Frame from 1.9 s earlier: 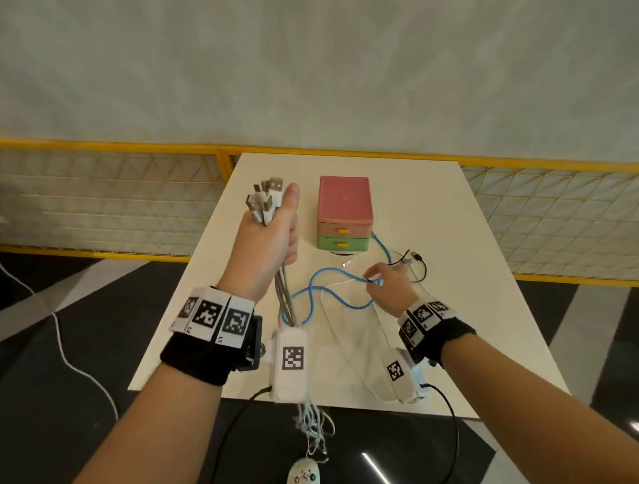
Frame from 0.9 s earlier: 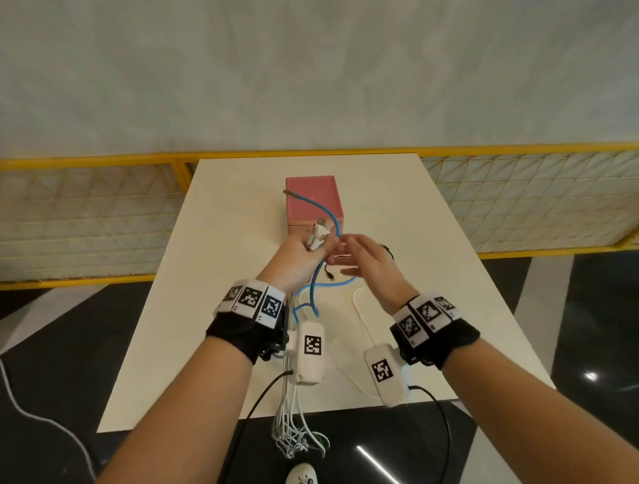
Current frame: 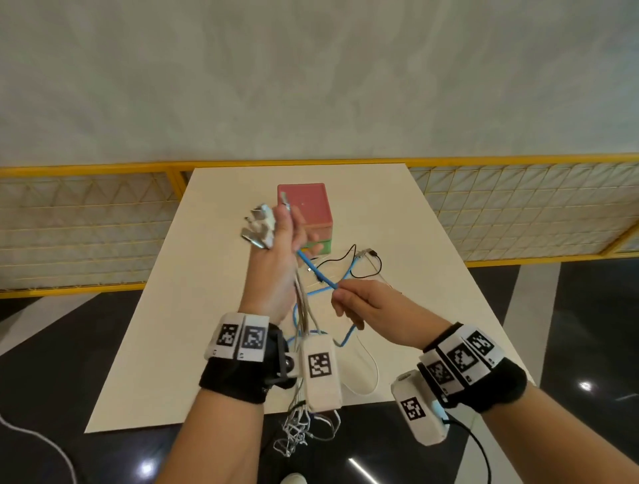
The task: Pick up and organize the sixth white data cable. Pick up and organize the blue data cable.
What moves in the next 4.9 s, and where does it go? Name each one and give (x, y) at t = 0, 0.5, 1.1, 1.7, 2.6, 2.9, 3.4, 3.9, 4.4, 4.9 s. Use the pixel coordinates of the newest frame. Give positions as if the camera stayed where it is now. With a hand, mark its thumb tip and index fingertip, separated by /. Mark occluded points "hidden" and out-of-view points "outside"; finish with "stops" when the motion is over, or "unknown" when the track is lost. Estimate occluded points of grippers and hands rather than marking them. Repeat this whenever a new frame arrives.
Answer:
bundle of white data cables: (301, 297) (256, 315) (252, 376) (257, 386) (335, 379) (414, 409) (486, 427) (481, 400) (450, 369) (387, 312)
blue data cable: (324, 279) (337, 246) (316, 226) (319, 191) (416, 346) (417, 416) (482, 462) (490, 415) (458, 389) (382, 300)
left hand: (282, 205)/(309, 222) (271, 192)/(301, 212) (237, 208)/(241, 194) (256, 208)/(264, 213) (357, 241)/(386, 299) (486, 281)/(506, 327) (511, 274)/(465, 205) (489, 210)/(497, 270) (470, 207)/(482, 267) (378, 118)/(383, 200)
right hand: (335, 289)/(340, 312) (352, 252)/(353, 261) (377, 225)/(375, 238) (371, 190)/(369, 199) (435, 390)/(438, 386) (417, 364)/(391, 333) (430, 323)/(423, 326) (444, 303)/(447, 327) (428, 294)/(428, 301) (375, 321)/(367, 324)

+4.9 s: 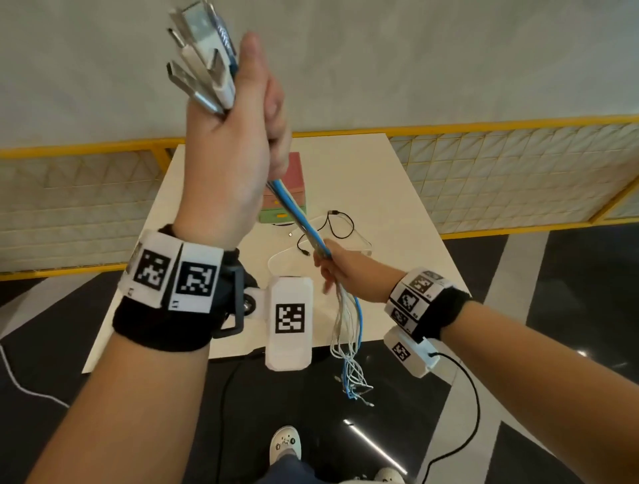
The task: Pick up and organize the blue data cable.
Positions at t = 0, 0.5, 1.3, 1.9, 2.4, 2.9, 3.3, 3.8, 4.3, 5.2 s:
bundle of white data cables: (315, 239) (235, 253) (236, 258) (260, 326) (258, 322) (268, 258) (238, 222) (251, 249) (259, 314) (243, 281)
blue data cable: (310, 230) (248, 259) (242, 256) (272, 277) (266, 330) (275, 253) (242, 222) (253, 242) (268, 325) (261, 308)
white data cable: (275, 261) (275, 261) (315, 288) (317, 254) (330, 243) (319, 234) (299, 197) (337, 207) (341, 199) (305, 88)
left hand: (256, 51)/(263, 119) (214, 128)/(226, 170) (255, 175)/(250, 210) (326, 232)/(321, 213) (322, 207)/(316, 202) (289, 167)/(302, 170) (227, 128)/(235, 129) (314, 171)/(310, 201) (310, 165)/(324, 152) (218, 104)/(231, 112)
right hand: (323, 262)/(317, 265) (332, 302)/(316, 288) (352, 261)/(347, 259) (325, 223)/(318, 217) (328, 211)/(317, 203) (295, 204)/(280, 193) (320, 204)/(320, 223) (313, 179)/(301, 181) (332, 163)/(330, 175) (385, 87)/(368, 92)

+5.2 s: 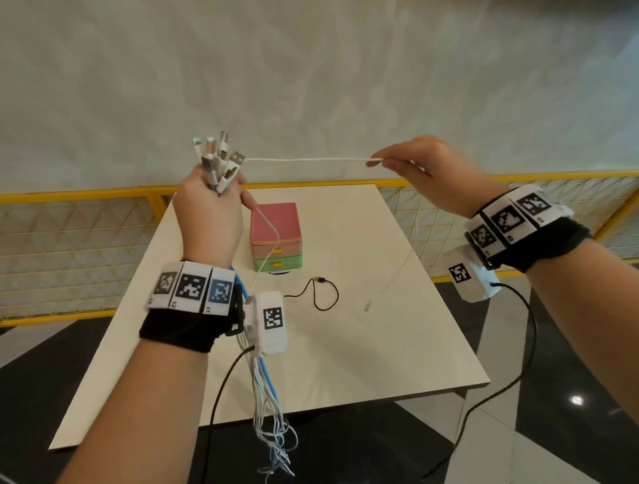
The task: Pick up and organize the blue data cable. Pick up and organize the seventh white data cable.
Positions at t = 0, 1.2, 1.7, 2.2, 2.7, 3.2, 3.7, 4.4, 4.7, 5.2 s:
bundle of white data cables: (248, 344) (351, 337) (348, 348) (298, 343) (223, 296) (183, 315) (197, 328) (243, 319) (225, 301) (214, 286)
blue data cable: (266, 374) (363, 353) (357, 363) (293, 368) (247, 346) (192, 313) (204, 327) (249, 310) (231, 298) (222, 285)
white data cable: (315, 160) outside hidden hidden hidden hidden hidden hidden hidden hidden
black data cable: (316, 295) (316, 295) (316, 295) (316, 295) (316, 295) (316, 295) (235, 279) (180, 225) (145, 227) (175, 241)
left hand: (230, 170)/(244, 178) (409, 232)/(434, 252) (305, 202)/(303, 242) (291, 233)/(283, 221) (165, 223)/(179, 255) (131, 236)/(140, 273) (159, 254)/(170, 280) (253, 233)/(264, 243) (218, 216)/(229, 199) (178, 193)/(196, 222)
right hand: (386, 159)/(369, 161) (359, 290)/(338, 272) (299, 282)/(307, 301) (266, 284)/(273, 301) (232, 313)/(240, 317) (286, 300)/(274, 291) (278, 296)/(278, 306) (263, 259)/(260, 276) (263, 291)/(263, 310) (300, 296)/(301, 311)

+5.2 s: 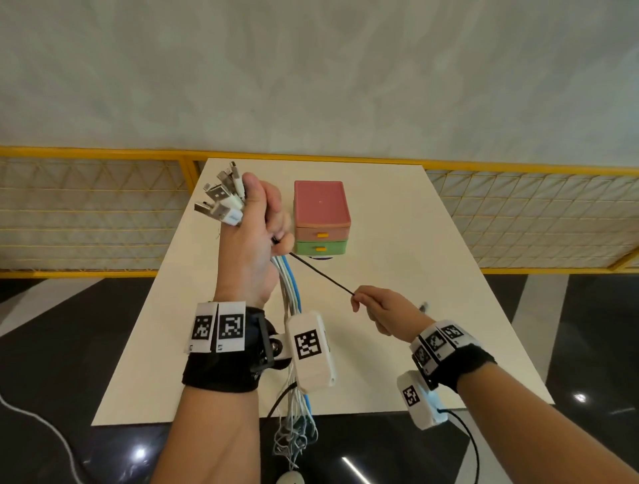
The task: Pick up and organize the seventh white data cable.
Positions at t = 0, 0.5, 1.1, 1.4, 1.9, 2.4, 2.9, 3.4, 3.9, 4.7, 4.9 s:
bundle of white data cables: (287, 289) (290, 298) (337, 332) (335, 321) (367, 337) (368, 326) (364, 315) (400, 325) (394, 323) (342, 236) (334, 246)
blue data cable: (296, 289) (299, 298) (307, 448) (311, 453) (349, 385) (353, 385) (365, 348) (400, 389) (400, 350) (285, 218) (412, 386)
black data cable: (324, 276) (340, 306) (348, 356) (330, 348) (386, 346) (355, 348) (348, 361) (369, 334) (418, 346) (349, 231) (306, 286)
left hand: (250, 172)/(271, 211) (247, 170)/(269, 226) (366, 229)/(369, 226) (376, 231)/(357, 239) (389, 234)/(365, 211) (407, 202)/(390, 224) (357, 136)/(344, 169) (407, 227)/(389, 235) (357, 168)/(367, 155) (231, 191)/(243, 194) (327, 185)/(332, 182)
right hand: (359, 294)/(358, 311) (375, 319)/(373, 315) (313, 277)/(310, 288) (319, 270)/(305, 256) (336, 250)/(352, 263) (349, 242)/(362, 257) (347, 242)/(341, 262) (362, 253)/(366, 262) (362, 268)/(367, 269) (382, 250)/(379, 242) (355, 241)/(343, 236)

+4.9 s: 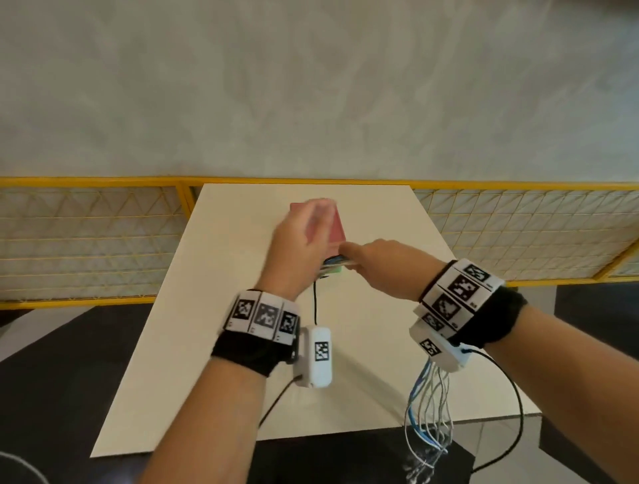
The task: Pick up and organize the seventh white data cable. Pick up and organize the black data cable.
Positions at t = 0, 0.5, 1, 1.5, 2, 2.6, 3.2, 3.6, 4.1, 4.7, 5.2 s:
bundle of white data cables: (334, 263) (396, 312) (404, 313) (400, 273) (327, 164) (334, 178) (364, 236) (355, 266) (366, 279) (371, 255) (360, 271)
blue data cable: (415, 394) (398, 336) (385, 334) (384, 328) (321, 196) (343, 190) (360, 241) (348, 293) (353, 317) (347, 306) (351, 310)
black data cable: (315, 299) (307, 293) (299, 280) (290, 266) (281, 253) (258, 296) (294, 307) (316, 313) hidden hidden (357, 266)
left hand: (327, 207)/(331, 204) (332, 212)/(334, 197) (356, 187)/(358, 181) (369, 234)/(356, 248) (259, 109)/(268, 149) (276, 179)/(280, 210) (345, 273)/(345, 287) (341, 278)/(332, 288) (369, 279)/(361, 283) (364, 273)/(353, 276) (336, 264)/(323, 268)
right hand: (354, 257)/(342, 253) (358, 258)/(364, 277) (336, 237)/(334, 235) (358, 245)/(357, 227) (345, 274)/(354, 275) (413, 209)/(403, 196) (338, 289)/(323, 259) (380, 266)/(362, 258) (361, 285)/(353, 269) (357, 304)/(360, 256) (370, 288)/(369, 271)

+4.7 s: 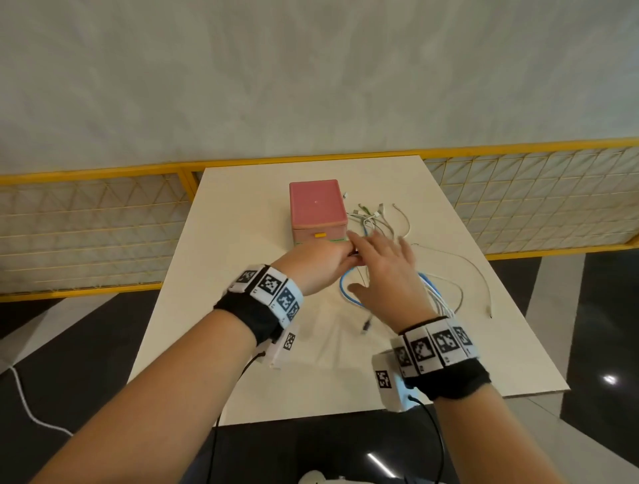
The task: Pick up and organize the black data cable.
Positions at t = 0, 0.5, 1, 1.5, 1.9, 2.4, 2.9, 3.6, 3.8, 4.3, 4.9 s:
bundle of white data cables: (367, 234) (356, 252) (333, 245) (342, 243) (343, 243) (357, 236) (381, 231) (369, 219) (373, 225) (376, 284) (371, 282)
blue data cable: (343, 289) (348, 293) (347, 286) (369, 309) (349, 291) (360, 299) (354, 290) (354, 286) (353, 285) (347, 281) (348, 279)
black data cable: hidden (353, 246) (328, 244) (345, 275) (360, 304) (348, 301) (348, 285) (347, 292) (345, 289) (340, 290) (336, 293)
left hand: (360, 255)/(350, 258) (329, 247)/(318, 251) (332, 253)/(321, 252) (342, 245)/(336, 247) (336, 246)/(343, 239) (382, 189)/(384, 224) (354, 207)/(360, 199) (400, 225)/(394, 223) (375, 201)/(383, 206) (375, 192)/(368, 199) (373, 192)/(358, 204)
right hand: (354, 287)/(356, 236) (368, 269)/(367, 251) (347, 253)/(353, 250) (333, 276)/(337, 221) (340, 247)/(343, 252) (324, 241)/(323, 224) (342, 223)/(344, 227) (349, 216)/(352, 207) (344, 226)/(349, 224) (332, 239)/(363, 169) (331, 232)/(335, 191)

